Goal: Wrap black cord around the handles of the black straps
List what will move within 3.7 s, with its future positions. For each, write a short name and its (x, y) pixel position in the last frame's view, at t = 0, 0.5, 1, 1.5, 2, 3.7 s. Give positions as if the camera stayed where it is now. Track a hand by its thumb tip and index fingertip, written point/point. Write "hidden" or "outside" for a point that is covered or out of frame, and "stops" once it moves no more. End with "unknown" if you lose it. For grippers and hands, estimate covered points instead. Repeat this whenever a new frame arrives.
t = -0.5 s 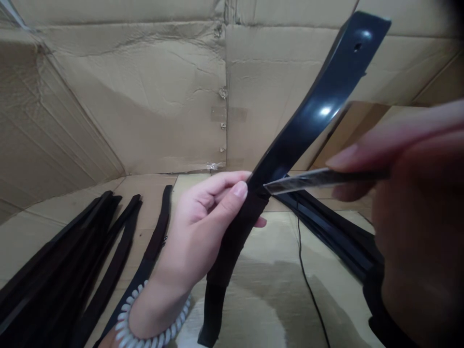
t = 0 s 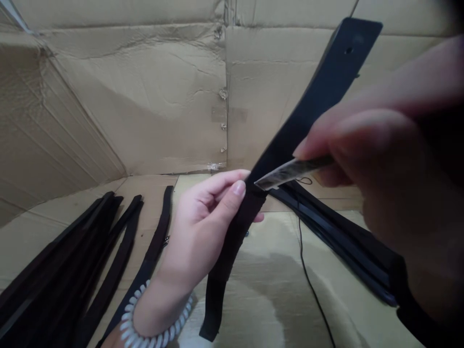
curved black strap with cord-wrapped handle: (254, 193) (249, 193) (241, 193) (235, 194) (228, 193) (234, 196)
tape-wrapped metal blade: hidden (290, 177) (285, 135) (283, 116) (254, 96) hidden
left hand: (252, 178)/(255, 177) (253, 179)/(258, 177) (243, 177)/(248, 176) (232, 174)/(240, 173) (223, 173)/(229, 167) (212, 179)/(241, 173)

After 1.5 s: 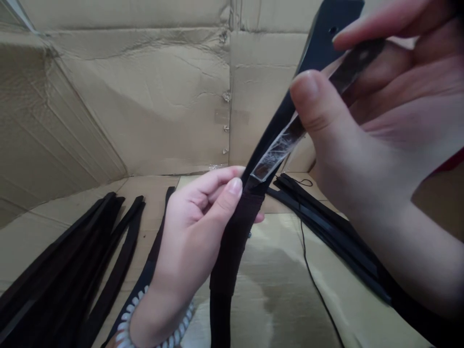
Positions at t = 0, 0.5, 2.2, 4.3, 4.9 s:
curved black strap with cord-wrapped handle: (251, 195) (244, 195) (257, 197) (238, 191) (227, 188)
tape-wrapped metal blade: (304, 121) (278, 102) hidden hidden (286, 119)
left hand: (248, 176)/(255, 175) (240, 175)/(245, 169) (236, 180)/(262, 175) (226, 176)/(245, 170) (214, 166)/(233, 162)

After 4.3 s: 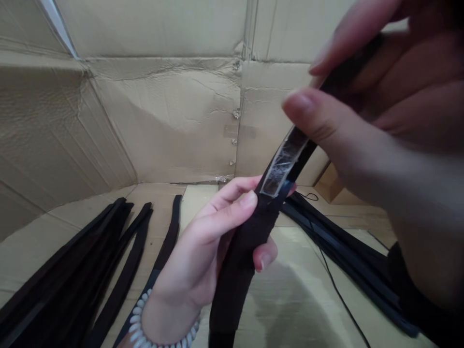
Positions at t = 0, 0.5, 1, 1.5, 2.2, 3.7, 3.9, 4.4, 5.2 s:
curved black strap with cord-wrapped handle: (266, 207) (257, 204) (256, 203) (255, 204) (258, 203) (256, 203) (254, 204) (253, 208) (260, 209)
tape-wrapped metal blade: hidden (305, 152) hidden hidden (324, 133) (312, 142) (289, 149) (280, 154) hidden
left hand: (257, 194)/(270, 189) (248, 186)/(262, 183) (245, 185)/(263, 180) (246, 186)/(262, 179) (246, 185)/(265, 181) (245, 182)/(266, 180) (244, 186)/(265, 178) (246, 187)/(258, 188) (248, 190)/(268, 186)

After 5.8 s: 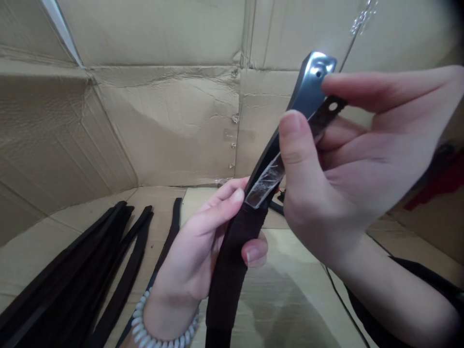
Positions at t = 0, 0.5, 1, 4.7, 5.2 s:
tape-wrapped metal blade: (286, 157) (321, 136) (318, 143) (335, 157) (352, 144)
left hand: (245, 193)/(253, 192) (243, 189)/(262, 186) (242, 189)/(260, 186) (241, 194)/(257, 192) (242, 193)/(256, 189)

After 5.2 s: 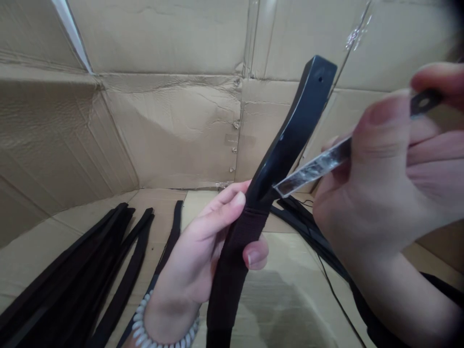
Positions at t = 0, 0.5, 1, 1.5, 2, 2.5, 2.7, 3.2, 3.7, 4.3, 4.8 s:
tape-wrapped metal blade: (341, 153) (308, 161) (342, 159) (315, 160) (300, 152) (289, 154) (291, 155) (286, 158) (280, 170) (305, 153) (271, 183)
left hand: (246, 194)/(259, 191) (247, 195)/(264, 191) (246, 193)/(266, 196) (245, 194)/(267, 197) (244, 194)/(266, 194) (247, 194)/(267, 194) (247, 193)/(268, 191) (244, 195)/(262, 192) (244, 193)/(258, 192) (244, 193)/(262, 194) (245, 191)/(261, 197)
right hand: (380, 100)/(439, 86) (320, 119)/(334, 115) unknown

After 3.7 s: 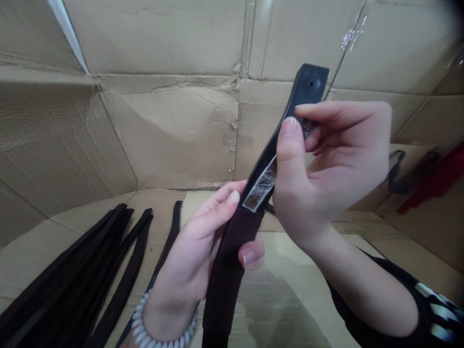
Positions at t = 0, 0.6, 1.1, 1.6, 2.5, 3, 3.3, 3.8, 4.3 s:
curved black strap with cord-wrapped handle: (250, 214) (252, 211) (247, 212) (241, 202) (250, 216) (250, 212) (249, 211) (230, 205) (229, 246)
tape-wrapped metal blade: (274, 169) (298, 153) (265, 182) (261, 167) (264, 171) (266, 173) (273, 221) (281, 275) hidden
left hand: (240, 192)/(254, 191) (240, 192)/(257, 193) (241, 190)/(256, 196) (232, 184)/(245, 187) (240, 191)/(256, 193) (242, 190)/(255, 190) (238, 190)/(260, 189) (221, 177)/(254, 171) (217, 186)/(250, 174)
right hand: (292, 123)/(287, 117) (328, 100)/(324, 102) (278, 140)/(275, 139) (270, 121)/(261, 125) unknown

